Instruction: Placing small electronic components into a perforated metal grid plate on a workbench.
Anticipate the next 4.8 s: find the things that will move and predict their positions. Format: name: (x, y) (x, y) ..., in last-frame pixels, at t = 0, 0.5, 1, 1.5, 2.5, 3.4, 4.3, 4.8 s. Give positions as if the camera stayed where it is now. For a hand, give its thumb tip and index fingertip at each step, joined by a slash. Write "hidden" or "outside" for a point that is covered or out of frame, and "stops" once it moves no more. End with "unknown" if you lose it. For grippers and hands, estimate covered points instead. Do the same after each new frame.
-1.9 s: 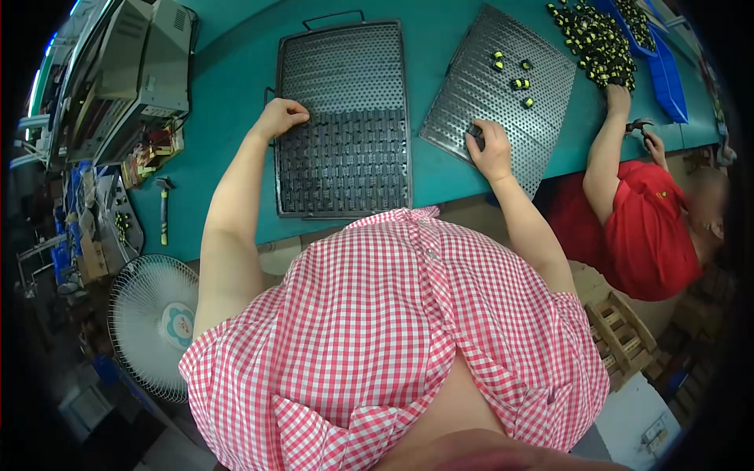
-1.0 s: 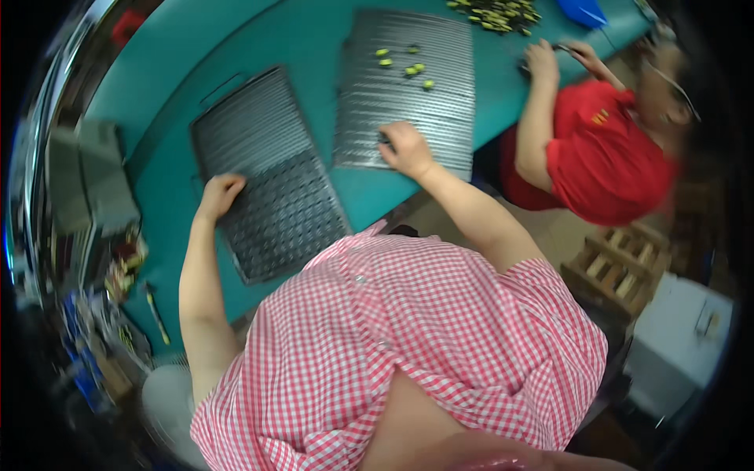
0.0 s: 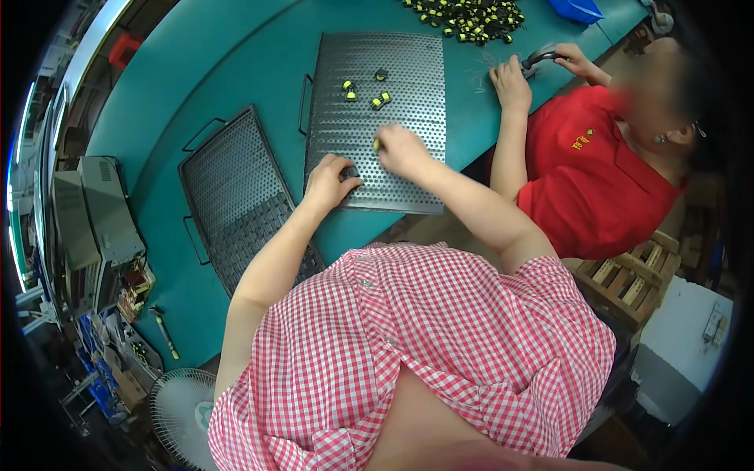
small black and yellow component: (350, 173) (361, 171) (361, 171) (361, 171) (361, 171) (361, 171) (361, 171) (393, 168)
small black and yellow component: (378, 145) (371, 171) (371, 171) (371, 171) (371, 171) (371, 171) (371, 171) (401, 168)
small black and yellow component: (385, 97) (388, 98) (398, 122) (382, 170) (381, 170) (381, 170) (381, 170) (408, 170)
small black and yellow component: (376, 102) (376, 102) (376, 102) (376, 102) (400, 163) (394, 170) (394, 170) hidden
small black and yellow component: (350, 95) (350, 95) (342, 125) (333, 158) (348, 170) (348, 170) (348, 170) hidden
small black and yellow component: (348, 85) (348, 85) (348, 85) (348, 85) (343, 89) (328, 180) (337, 168) hidden
small black and yellow component: hidden hidden hidden hidden hidden (391, 84) (407, 165) hidden
left hand: (356, 183)/(349, 166) (350, 144)/(341, 120) (354, 116)/(348, 98) (340, 165)/(339, 145) (344, 94)/(343, 88) (329, 185)/(323, 179) (341, 170)/(335, 158) (388, 179)/(394, 157)
right hand: (383, 149)/(380, 138) (387, 119)/(380, 103) (398, 131)/(398, 118) (389, 177)/(382, 162) (404, 169)/(397, 157) (394, 90)/(393, 75) (401, 159)/(410, 154) (404, 182)/(402, 162)

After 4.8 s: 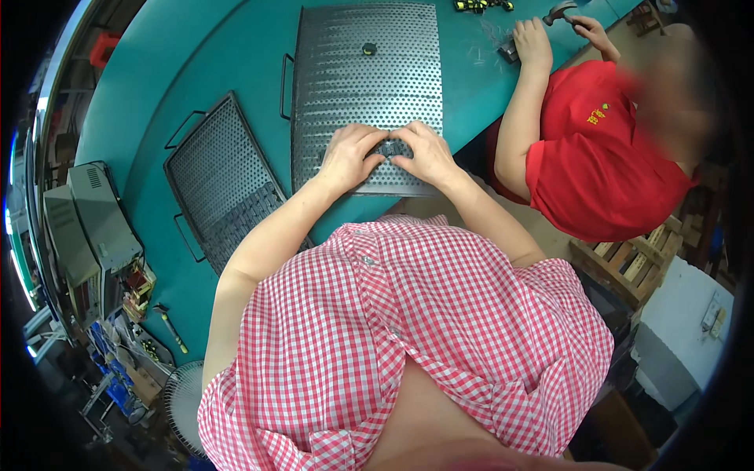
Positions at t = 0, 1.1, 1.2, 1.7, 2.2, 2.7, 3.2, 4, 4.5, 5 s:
small black and yellow component: (384, 147) (379, 147) (379, 146) (369, 148) (349, 153) (361, 151) (350, 150) stops
small black and yellow component: (392, 147) (388, 146) (388, 145) (379, 148) (360, 153) (371, 150) (361, 150) stops
small black and yellow component: (401, 148) (397, 146) (396, 145) (388, 147) (370, 152) (379, 148) (370, 151) stops
small black and yellow component: hidden hidden hidden (397, 145) (380, 150) (388, 148) (380, 151) stops
small black and yellow component: hidden hidden hidden hidden (339, 156) (342, 153) (344, 151) (199, 213) (214, 216) (216, 214)
small black and yellow component: hidden hidden hidden hidden hidden hidden (335, 151) (193, 218) (199, 221) (204, 225)
small black and yellow component: hidden hidden hidden (406, 147) (388, 152) stops
left hand: (379, 158)/(385, 134) (375, 158)/(378, 135) (380, 157)/(381, 134) (375, 156)/(370, 123) (345, 169)/(345, 140) (357, 158)/(356, 138) (336, 157)/(338, 136) (201, 215)/(195, 201) (215, 220)/(212, 206) (215, 217)/(217, 205)
right hand: (397, 160)/(394, 138) (397, 156)/(394, 131) (397, 155)/(394, 131) (398, 154)/(396, 138) (386, 162)/(378, 137) (392, 153)/(390, 133) (416, 165)/(419, 146) (390, 188)/(390, 172) (376, 213)/(379, 196) (372, 219)/(377, 203)

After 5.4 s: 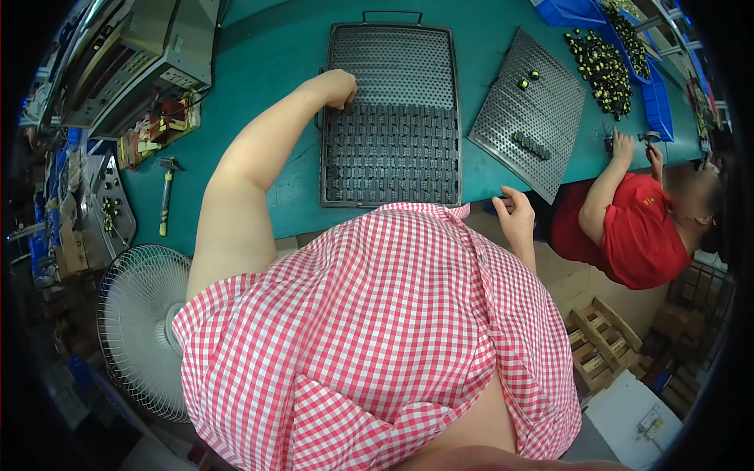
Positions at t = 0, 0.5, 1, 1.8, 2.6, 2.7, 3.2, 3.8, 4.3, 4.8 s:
small black and yellow component: (533, 146) (533, 146) (533, 146) (533, 146) (529, 147) (530, 146) (523, 145) (522, 141) (410, 92) (363, 92)
small black and yellow component: (540, 151) (540, 151) (540, 151) (540, 151) (537, 150) (537, 149) (531, 149) (530, 141) (419, 91) (370, 91)
small black and yellow component: (545, 155) (545, 155) (545, 155) (545, 155) (542, 154) (542, 152) (539, 148) (535, 143) (427, 91) (377, 90)
left hand: (337, 109)/(346, 102) (335, 98)/(340, 100) (332, 103)/(339, 104) (368, 92)/(376, 82) (512, 147)/(516, 141) (516, 146)/(517, 143) (510, 142)/(514, 138) (506, 138)/(507, 137) (397, 92)/(401, 88) (355, 101)/(362, 89)
right hand: (495, 200)/(504, 189) (490, 200)/(498, 188) (489, 200)/(497, 188) (514, 177)/(524, 164) (530, 158)/(532, 144) (530, 158)/(532, 143) (523, 157)/(525, 144) (521, 150)/(522, 137) (418, 102)/(415, 86) (375, 102)/(372, 88)

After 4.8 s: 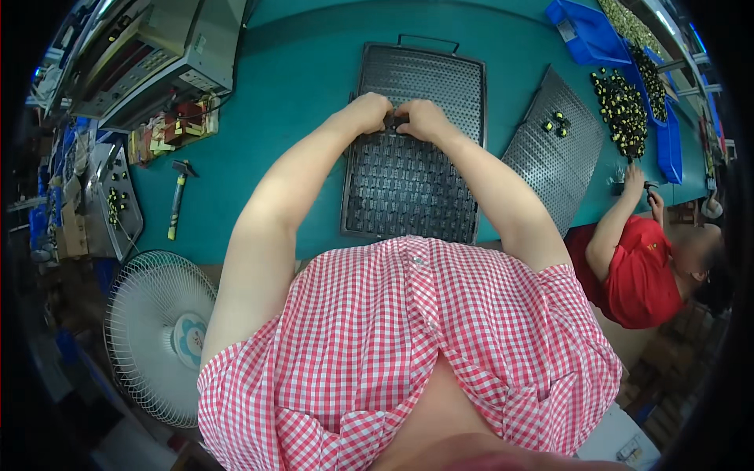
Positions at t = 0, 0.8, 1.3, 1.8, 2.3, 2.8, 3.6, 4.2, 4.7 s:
small black and yellow component: (390, 119) (385, 125) (382, 125) (384, 126) (385, 122) (386, 129) (393, 135) stops
left hand: (380, 126)/(388, 115) (371, 126)/(383, 118) (368, 130)/(381, 120) (374, 130)/(381, 122) (377, 122)/(383, 115) (377, 121)/(386, 118) (390, 126)/(396, 120) (363, 116)/(373, 114) (362, 124)/(374, 118)
right hand: (400, 130)/(398, 115) (401, 133)/(392, 120) (399, 131)/(388, 120) (398, 132)/(389, 121) (396, 132)/(392, 121) (393, 137)/(393, 122) (402, 133)/(401, 125) (411, 130)/(410, 126) (409, 128)/(412, 126)

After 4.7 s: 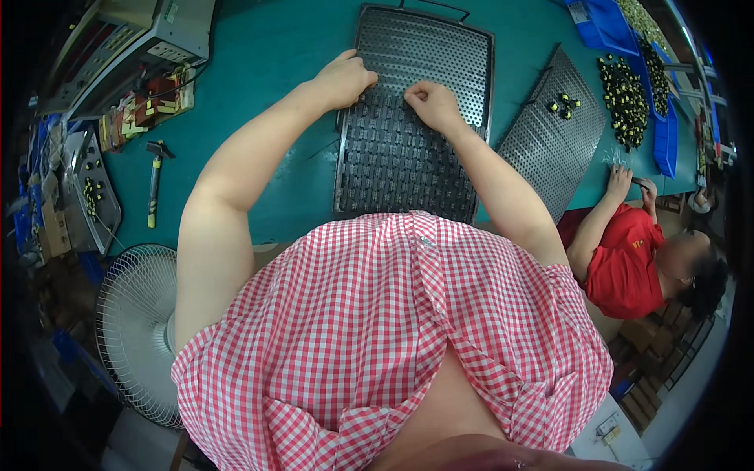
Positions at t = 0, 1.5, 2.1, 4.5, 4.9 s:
small black and yellow component: (565, 113) (565, 113) hidden (538, 143) (535, 135)
small black and yellow component: (553, 107) (553, 107) (548, 97) (519, 130) (519, 127)
left hand: (356, 92)/(368, 86) (371, 101)/(385, 86) (422, 144)/(430, 133) (411, 159)/(413, 148) unknown
right hand: (407, 97)/(409, 95) (438, 79)/(441, 71) (538, 102)/(538, 95) (527, 147)/(532, 136) (519, 140)/(530, 122)

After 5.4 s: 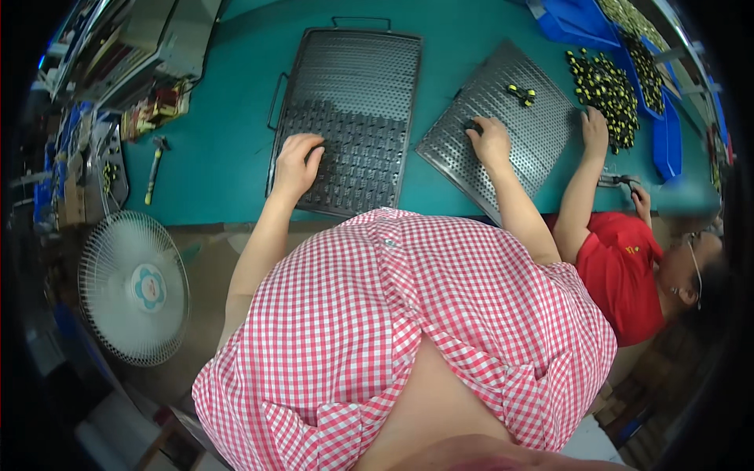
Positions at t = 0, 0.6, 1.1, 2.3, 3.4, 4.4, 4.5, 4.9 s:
small black and yellow component: (475, 127) (373, 99) (349, 103) (355, 105) (401, 79) (475, 120) stops
small black and yellow component: (468, 125) (368, 100) (345, 104) (350, 107) hidden hidden hidden hidden
left hand: (319, 149)/(319, 140) (314, 101)/(318, 92) (332, 97)/(339, 91) (343, 107)/(343, 104) (355, 113)/(359, 99) (354, 124)/(360, 106) stops
right hand: (470, 132)/(475, 121) (369, 108)/(374, 93) (349, 111)/(349, 97) (356, 110)/(356, 103) (396, 84)/(400, 72) (480, 112)/(490, 105) (494, 102)/(508, 97) (509, 108)/(522, 106)

